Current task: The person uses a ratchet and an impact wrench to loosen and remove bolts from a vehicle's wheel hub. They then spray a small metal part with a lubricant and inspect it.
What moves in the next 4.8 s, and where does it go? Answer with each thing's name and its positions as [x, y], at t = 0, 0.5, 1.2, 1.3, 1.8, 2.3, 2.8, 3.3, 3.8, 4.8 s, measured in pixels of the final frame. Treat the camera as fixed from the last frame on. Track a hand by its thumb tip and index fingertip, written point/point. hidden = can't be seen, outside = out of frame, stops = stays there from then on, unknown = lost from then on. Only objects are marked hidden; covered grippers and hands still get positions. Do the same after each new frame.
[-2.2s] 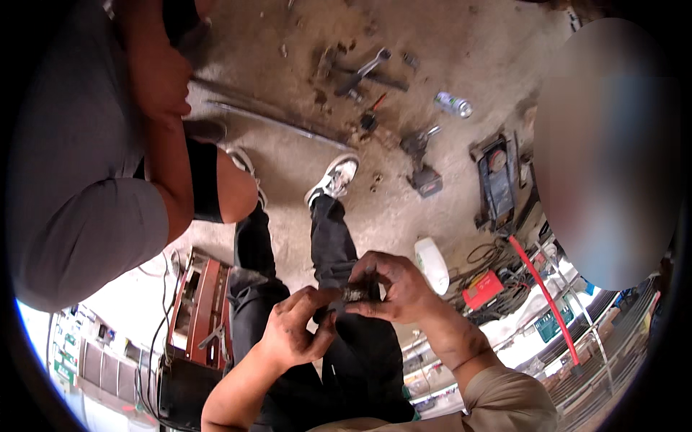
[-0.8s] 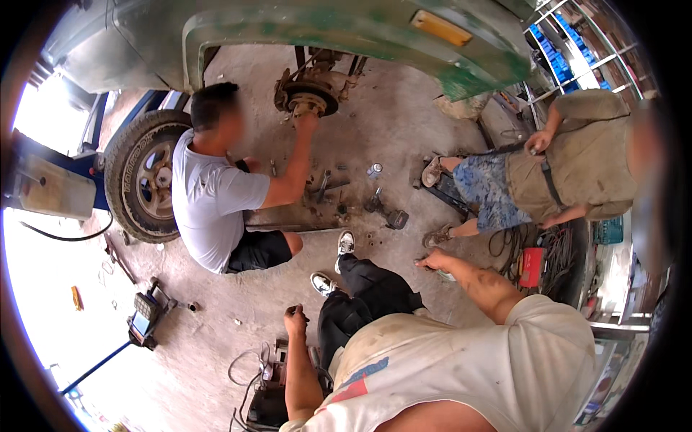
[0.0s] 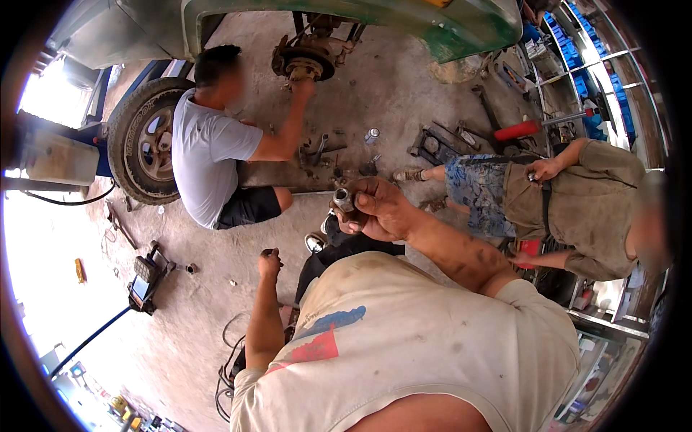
metal lug nut: [344, 200] [361, 228] [343, 264] [342, 266] [341, 256] [345, 241] [334, 218] [337, 218] [333, 205] [369, 209]
dark impact socket: [267, 253] [269, 267] [270, 268] [270, 269] [273, 271] [274, 271] [273, 271] [276, 274] stops
left hand: [277, 249]/[276, 251] [278, 263]/[279, 265] [278, 266]/[280, 268] [277, 267]/[278, 268] [281, 266]/[281, 269] [282, 269]/[283, 271] [281, 268]/[283, 271] [283, 271]/[284, 273] stops
right hand: [363, 195]/[341, 204] [389, 224]/[351, 233] [367, 275]/[330, 254] [365, 280]/[331, 259] [347, 276]/[338, 249] [342, 261]/[358, 235] [332, 235]/[344, 220] [334, 232]/[344, 213] [328, 215]/[345, 205] [358, 210]/[370, 207]

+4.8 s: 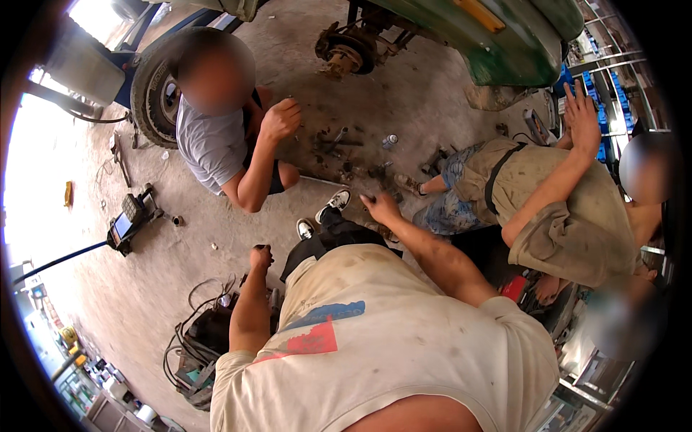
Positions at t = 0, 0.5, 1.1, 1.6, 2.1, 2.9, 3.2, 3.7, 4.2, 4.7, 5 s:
metal lug nut: [371, 200] [377, 208] [383, 217] [387, 221] [388, 215] [385, 224] [386, 219] stops
left hand: [268, 245]/[270, 249] [269, 237]/[270, 241] [268, 248]/[269, 251] [267, 240]/[269, 243] [267, 244]/[270, 248] [270, 244]/[271, 247] [269, 243]/[270, 246] [268, 240]/[268, 243] [267, 241]/[267, 244] [266, 243]/[268, 248] [250, 246]/[253, 251]
right hand: [360, 198]/[372, 199] [403, 231]/[409, 233] [378, 216]/[387, 218] [382, 220]/[391, 222] [383, 215]/[392, 218] [381, 223]/[389, 227] [380, 219]/[389, 225] [381, 219]/[390, 221] [380, 217]/[389, 221] [375, 215]/[385, 218] [386, 213]/[390, 218]

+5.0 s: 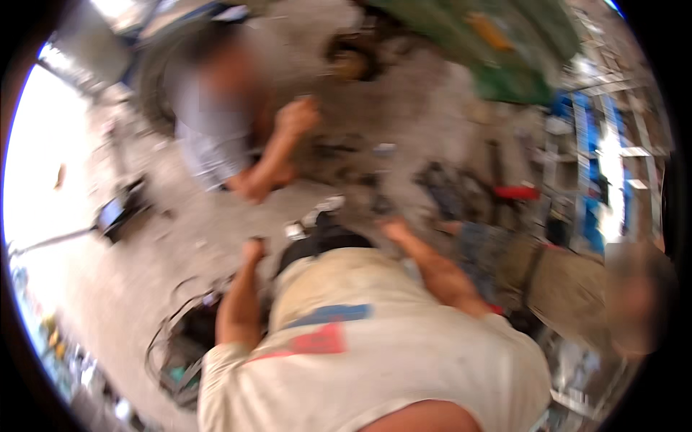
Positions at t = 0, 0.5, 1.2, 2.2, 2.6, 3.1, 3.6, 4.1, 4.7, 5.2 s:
dark impact socket: [253, 242] [254, 243] [254, 246] [254, 245] [251, 246] [250, 255] [249, 264] [248, 254] [274, 233] [251, 258]
left hand: [242, 247]/[244, 252] [260, 243]/[262, 248] [261, 246]/[263, 250] [263, 245]/[261, 246] [261, 245]/[260, 247] [258, 259]/[258, 259] [257, 262]/[258, 264] [258, 253]/[256, 254] [283, 234]/[281, 237] [260, 259]/[259, 262]
right hand: [379, 217]/[382, 222] [375, 223]/[383, 225] [373, 219]/[381, 222] [371, 225]/[379, 229] [334, 233]/[341, 229] [262, 286]/[262, 274] [323, 253]/[332, 248] [390, 242]/[396, 248] [391, 246]/[396, 255] [387, 268]/[392, 273]

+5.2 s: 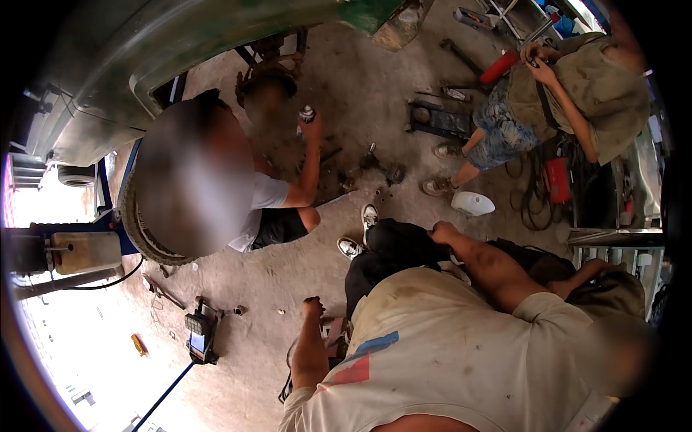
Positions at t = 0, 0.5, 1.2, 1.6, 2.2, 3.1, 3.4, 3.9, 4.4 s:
dark impact socket: [311, 300] [316, 280] [332, 240] [357, 231] [333, 211] stops
left hand: [319, 297]/[320, 299] [324, 276]/[325, 278] [342, 235]/[341, 240] [365, 226]/[361, 227] [339, 208]/[336, 208] [337, 205]/[333, 202] [338, 205]/[333, 201] [336, 209]/[331, 209] [335, 204]/[330, 203]
right hand: [427, 233]/[435, 234] [380, 202]/[388, 201] [440, 178]/[446, 180] [350, 168]/[355, 171] [267, 105]/[263, 108] [258, 108]/[274, 113] [259, 106]/[276, 110] [266, 105]/[262, 108] [261, 105]/[266, 107]

